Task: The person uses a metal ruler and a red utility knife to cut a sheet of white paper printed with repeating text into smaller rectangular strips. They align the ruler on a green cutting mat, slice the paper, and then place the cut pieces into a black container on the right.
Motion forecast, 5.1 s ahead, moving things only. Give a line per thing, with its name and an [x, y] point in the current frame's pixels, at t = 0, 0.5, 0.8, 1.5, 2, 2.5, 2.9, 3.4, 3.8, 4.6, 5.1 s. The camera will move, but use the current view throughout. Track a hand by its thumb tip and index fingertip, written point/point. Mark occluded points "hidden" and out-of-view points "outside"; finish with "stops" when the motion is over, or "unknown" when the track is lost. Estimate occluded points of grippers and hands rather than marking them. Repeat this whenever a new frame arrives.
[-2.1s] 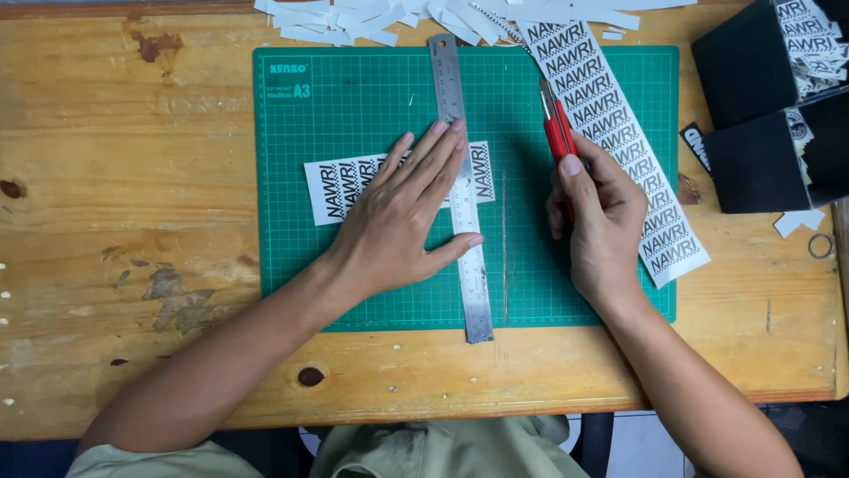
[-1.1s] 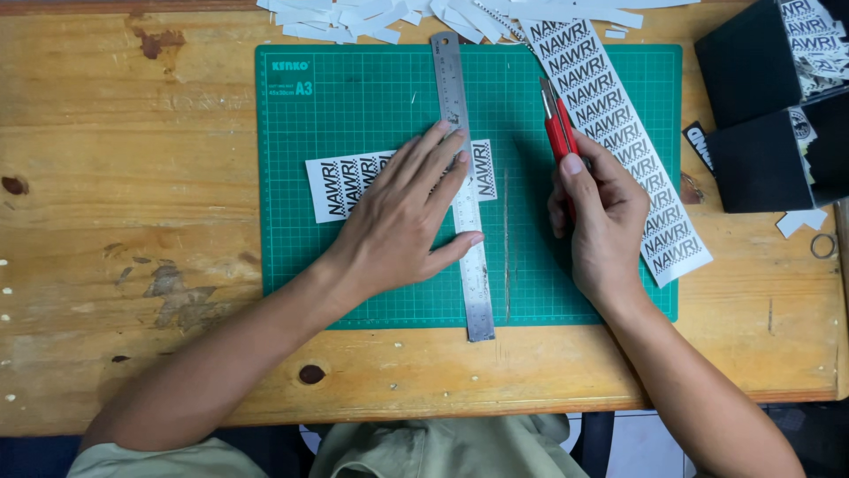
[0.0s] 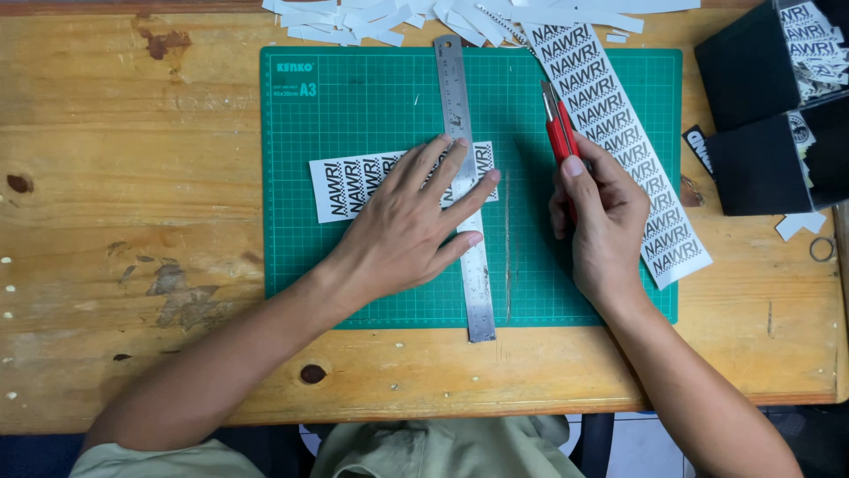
red utility knife: [564, 147] [563, 148] [562, 148] [560, 149] [571, 159] [502, 188] [490, 189] [485, 212] [491, 246] [492, 244] [526, 243]
left hand: [484, 235]/[497, 173] [486, 238]/[473, 174] [486, 238]/[469, 177] [485, 237]/[466, 179] [483, 238]/[465, 181] [479, 255]/[460, 180] [477, 258]/[458, 182] [474, 259]/[452, 187] [481, 258]/[452, 187] [477, 257]/[455, 187] [479, 258]/[462, 179]
right hand: [572, 161]/[561, 132] [572, 161]/[561, 133] [571, 162]/[559, 135] [568, 163]/[557, 136] [555, 168]/[575, 140] [493, 214]/[498, 149] [489, 216]/[488, 143] [502, 248]/[479, 168] [508, 289]/[489, 210] [509, 288]/[494, 210] [523, 281]/[526, 205]

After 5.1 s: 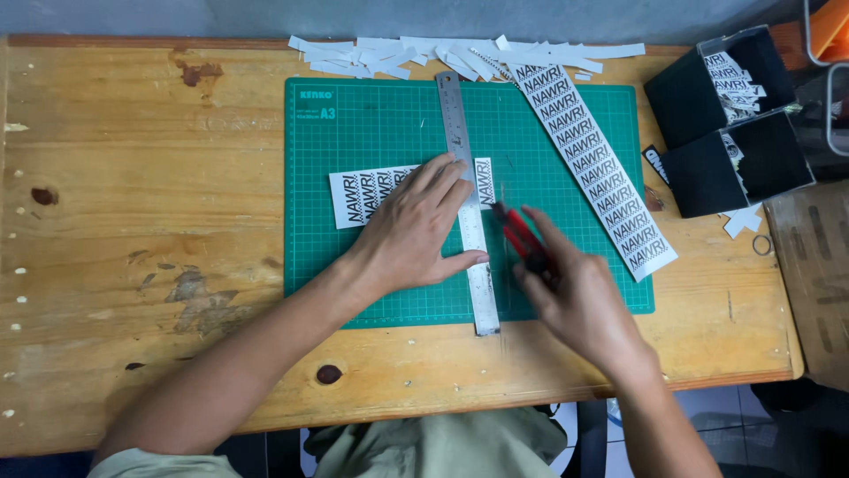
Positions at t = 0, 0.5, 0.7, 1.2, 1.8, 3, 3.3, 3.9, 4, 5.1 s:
red utility knife: [527, 244] [540, 194] [541, 207] [542, 206] [539, 197] [680, 143] [667, 145] [718, 137] [726, 138] [590, 146]
small white NAWRI sticker: [484, 182] [484, 182] [484, 182] [487, 181] [480, 164] [777, 99] [765, 97] hidden hidden hidden
left hand: [486, 259]/[469, 190] [483, 256]/[479, 175] [486, 256]/[483, 176] [486, 258]/[492, 170] [490, 258]/[474, 140] [701, 119]/[775, 82] [700, 105]/[760, 72] [584, 173]/[641, 114] [588, 180]/[645, 122] [501, 209]/[521, 159]
right hand: [526, 277]/[525, 212] [554, 223]/[548, 195] [551, 229]/[551, 222] [544, 224]/[545, 223] [527, 217]/[524, 201] [659, 149]/[678, 126] [652, 150]/[665, 126] [724, 133]/[713, 121] [739, 133]/[723, 118] [572, 169]/[556, 151]

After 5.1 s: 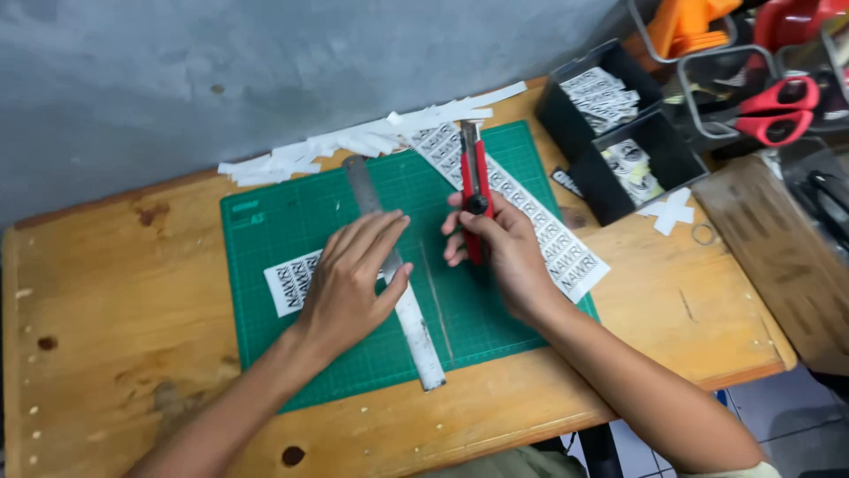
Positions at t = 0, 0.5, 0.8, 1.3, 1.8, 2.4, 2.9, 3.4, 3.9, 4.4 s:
red utility knife: [476, 190] [452, 209] [447, 213] [450, 213] [450, 212] [449, 213] [448, 213] [439, 214] stops
left hand: [409, 267]/[410, 221] [408, 299]/[374, 229] [403, 302]/[374, 229] [405, 308]/[372, 231] [409, 298]/[375, 223] [410, 295]/[374, 221] [410, 296]/[385, 226] [416, 305]/[383, 228] [416, 307]/[383, 235] [417, 310]/[384, 237]
right hand: [464, 215]/[451, 201] [441, 233]/[432, 220] [438, 237]/[427, 225] [442, 238]/[431, 224] [440, 238]/[431, 225] [440, 238]/[431, 225] [439, 239]/[429, 225] [435, 238]/[421, 220] stops

